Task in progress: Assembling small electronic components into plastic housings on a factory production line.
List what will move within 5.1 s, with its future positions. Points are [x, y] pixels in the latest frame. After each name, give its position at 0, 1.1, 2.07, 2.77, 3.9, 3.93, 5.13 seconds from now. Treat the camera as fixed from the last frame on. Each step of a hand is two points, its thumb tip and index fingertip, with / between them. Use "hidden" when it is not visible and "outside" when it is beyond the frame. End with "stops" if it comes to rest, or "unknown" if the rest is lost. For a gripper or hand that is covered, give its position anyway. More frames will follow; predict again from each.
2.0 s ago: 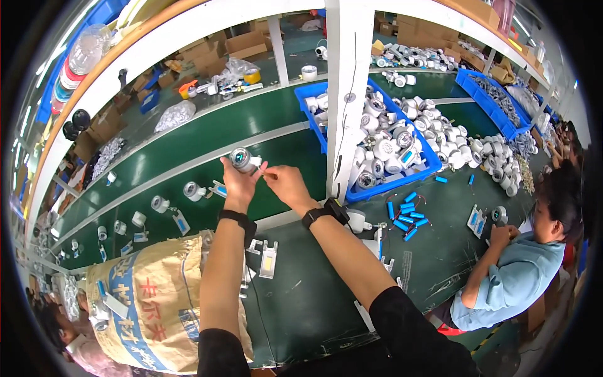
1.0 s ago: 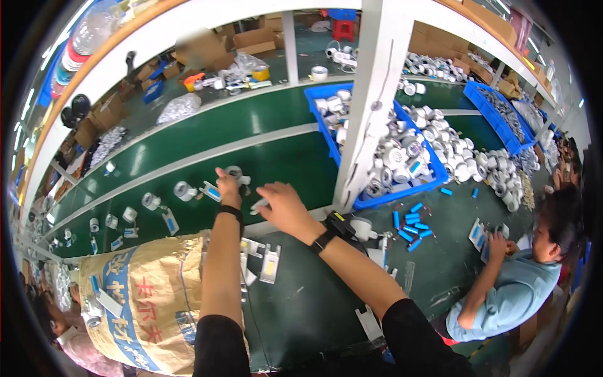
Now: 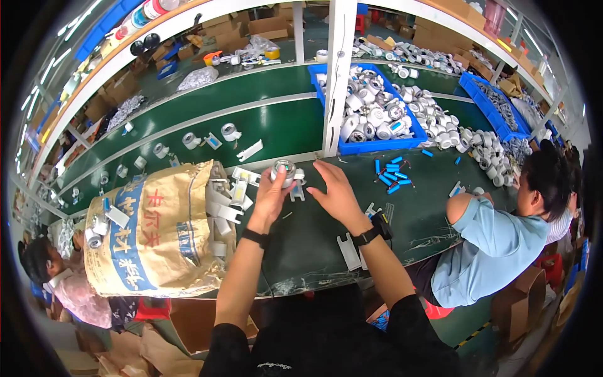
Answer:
white round lamp housing with wired battery panel: [284, 172] [273, 141] [260, 108] [257, 111] [234, 123] [234, 121] [217, 126]
white round lamp housing with wired battery panel: [345, 189] [345, 189] hidden hidden [341, 186] [343, 186] [274, 150]
left hand: [282, 166]/[284, 165] [259, 129]/[278, 139] [248, 101]/[265, 106] [243, 104]/[259, 109] [240, 118]/[224, 128] [247, 115]/[224, 125] [288, 144]/[285, 145]
right hand: [310, 190]/[315, 163] [298, 166]/[287, 166] [277, 122]/[273, 124] [271, 123]/[268, 126] [355, 216]/[355, 199] [358, 226]/[359, 207] [296, 176]/[298, 167]

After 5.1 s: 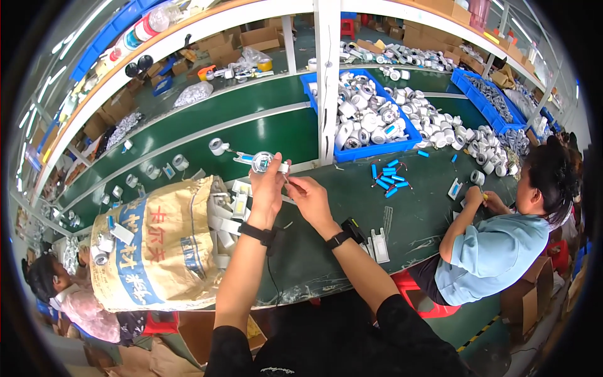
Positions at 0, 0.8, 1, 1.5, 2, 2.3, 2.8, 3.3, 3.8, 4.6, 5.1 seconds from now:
white round lamp housing with wired battery panel: [264, 163] [239, 122] [244, 125] [242, 125] [239, 126] [229, 149] [213, 147] stops
bunch of white notched plastic plates: [376, 248] [376, 248] [376, 248] [376, 248] [376, 248] [376, 248] [360, 250] [366, 239] [408, 199] [413, 203] [413, 203]
left hand: [277, 156]/[274, 157] [250, 118]/[254, 120] [256, 117]/[253, 121] [254, 119]/[250, 122] [252, 120]/[248, 123] [236, 145]/[216, 149] [266, 142]/[242, 141] [301, 262]/[282, 236] [259, 277]/[242, 258] [255, 249]/[246, 222] [262, 197]/[285, 192]
right hand: [288, 187]/[289, 178] [262, 139]/[255, 135] [262, 138]/[262, 137] [261, 139]/[261, 139] [259, 141]/[259, 138] [271, 161]/[269, 153] [350, 264]/[381, 235] [355, 252]/[383, 228] [401, 209]/[425, 189] [257, 247]/[255, 246] [291, 226]/[290, 221]

